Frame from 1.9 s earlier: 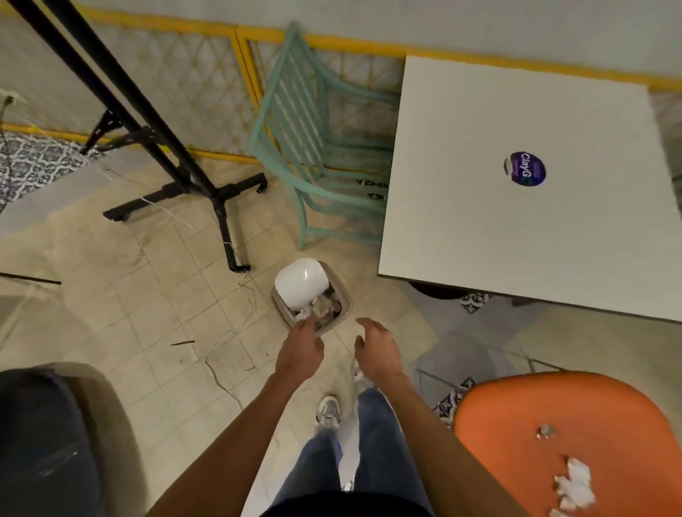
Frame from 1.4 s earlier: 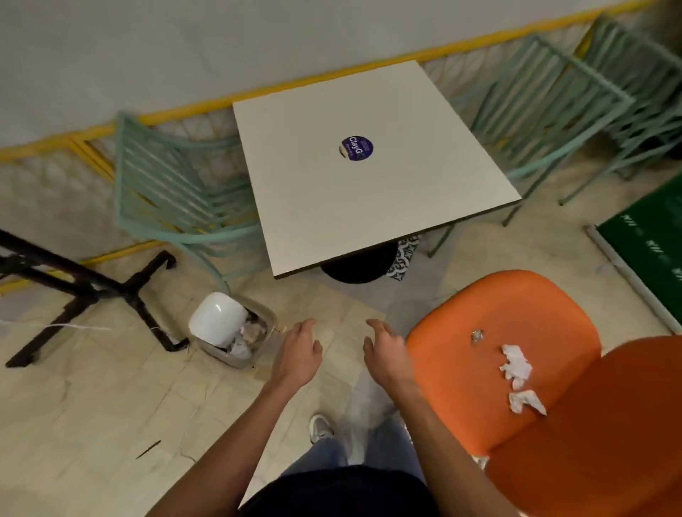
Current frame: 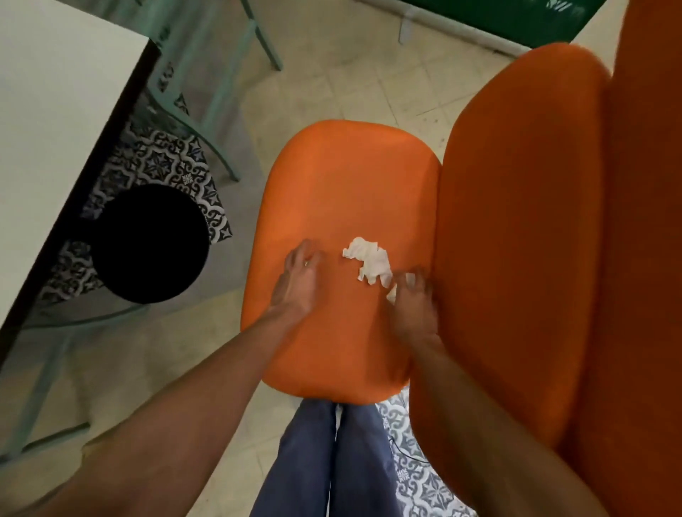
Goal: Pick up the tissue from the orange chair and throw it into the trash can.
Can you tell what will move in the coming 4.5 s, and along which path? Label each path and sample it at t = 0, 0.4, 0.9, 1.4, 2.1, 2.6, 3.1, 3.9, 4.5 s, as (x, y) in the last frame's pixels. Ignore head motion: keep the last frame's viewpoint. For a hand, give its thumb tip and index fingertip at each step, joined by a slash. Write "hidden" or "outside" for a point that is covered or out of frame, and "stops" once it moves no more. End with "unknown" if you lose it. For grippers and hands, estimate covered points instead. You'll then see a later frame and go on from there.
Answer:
small orange and silver wrapper: (307, 259) (281, 284) (229, 334) (121, 439) outside outside outside outside outside
crumpled white tissue: (394, 292) (384, 319) (352, 308) (224, 359) outside outside outside outside outside
left hand: (304, 280)/(321, 252) (313, 299)/(322, 286) (272, 334)/(273, 331) outside outside outside outside outside outside
right hand: (394, 299)/(396, 274) (395, 318)/(389, 310) (361, 325)/(345, 304) (185, 434)/(154, 418) outside outside outside outside outside

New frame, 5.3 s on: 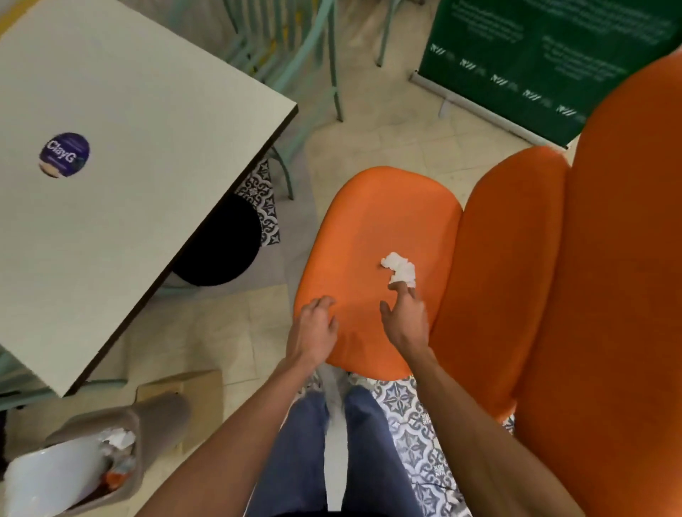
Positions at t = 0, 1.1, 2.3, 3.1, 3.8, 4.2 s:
crumpled white tissue: (393, 262) (381, 284) (158, 423) outside (71, 495) (80, 490)
crumpled white tissue: (404, 275) (406, 298) (219, 383) outside (86, 461) (111, 465)
left hand: (332, 316)/(333, 302) (373, 280)/(378, 279) (155, 439)/(139, 429) outside (70, 511)/(74, 497) (76, 497)/(73, 496)
right hand: (385, 303)/(390, 289) (412, 304)/(404, 298) (207, 407)/(198, 398) outside (70, 468)/(66, 459) (95, 473)/(80, 469)

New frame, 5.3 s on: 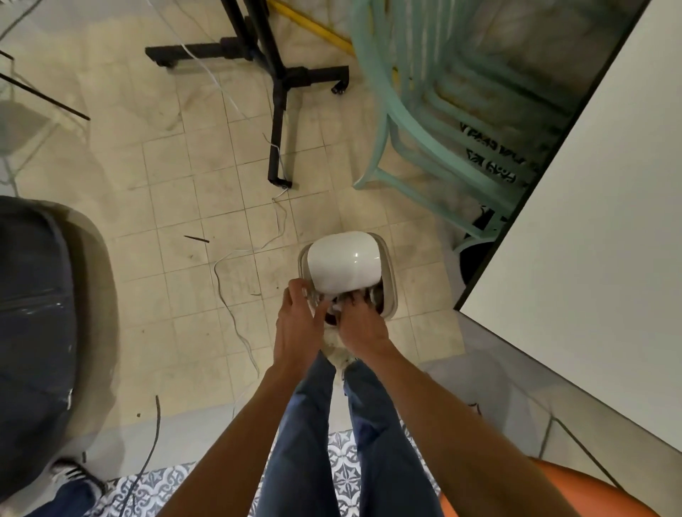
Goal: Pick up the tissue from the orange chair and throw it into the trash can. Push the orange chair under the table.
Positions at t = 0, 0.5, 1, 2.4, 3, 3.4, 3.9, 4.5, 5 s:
orange chair: (586, 494) (586, 494) (586, 494) (586, 494) (586, 494) outside outside outside outside
white trash can lid: (344, 262) (349, 273) (347, 286) stops
left hand: (328, 297)/(309, 283) (339, 307)/(331, 264) (318, 327)/(325, 280) outside outside outside outside outside outside
right hand: (340, 315)/(342, 301) (354, 331)/(360, 307) (369, 349)/(383, 324) unknown

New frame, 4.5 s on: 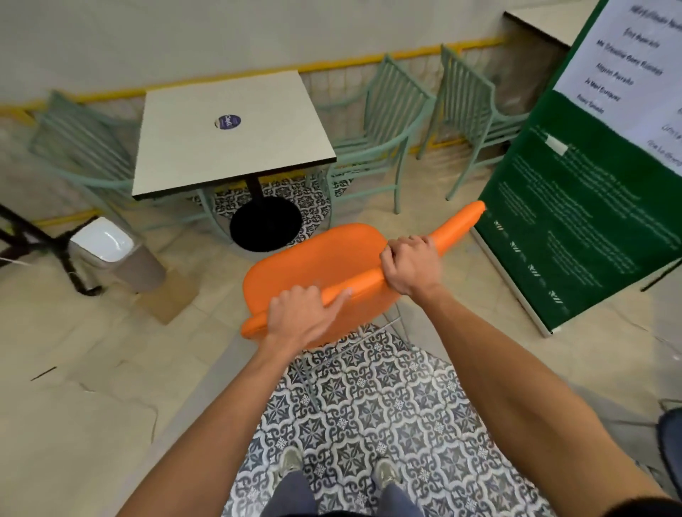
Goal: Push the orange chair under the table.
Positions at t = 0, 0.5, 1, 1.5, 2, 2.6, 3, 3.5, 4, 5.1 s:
orange chair: (341, 288) (371, 307) (354, 316) (301, 284) (248, 237) (230, 199) (212, 184) (209, 165) (211, 150) (210, 157)
left hand: (351, 289)/(315, 307) (380, 324)/(334, 328) (330, 333)/(326, 356) (245, 293)/(246, 312) (205, 228)/(203, 247) (194, 188)/(192, 204) (175, 169)/(174, 182) (160, 145)/(161, 158) (161, 134)/(163, 145) (169, 106)/(157, 93)
right hand: (388, 248)/(395, 262) (393, 273)/(405, 277) (390, 284)/(397, 291) (321, 260)/(330, 267) (275, 204)/(284, 217) (261, 173)/(269, 185) (239, 160)/(245, 170) (220, 141)/(229, 151) (219, 127)/(231, 139) (202, 111)/(222, 116)

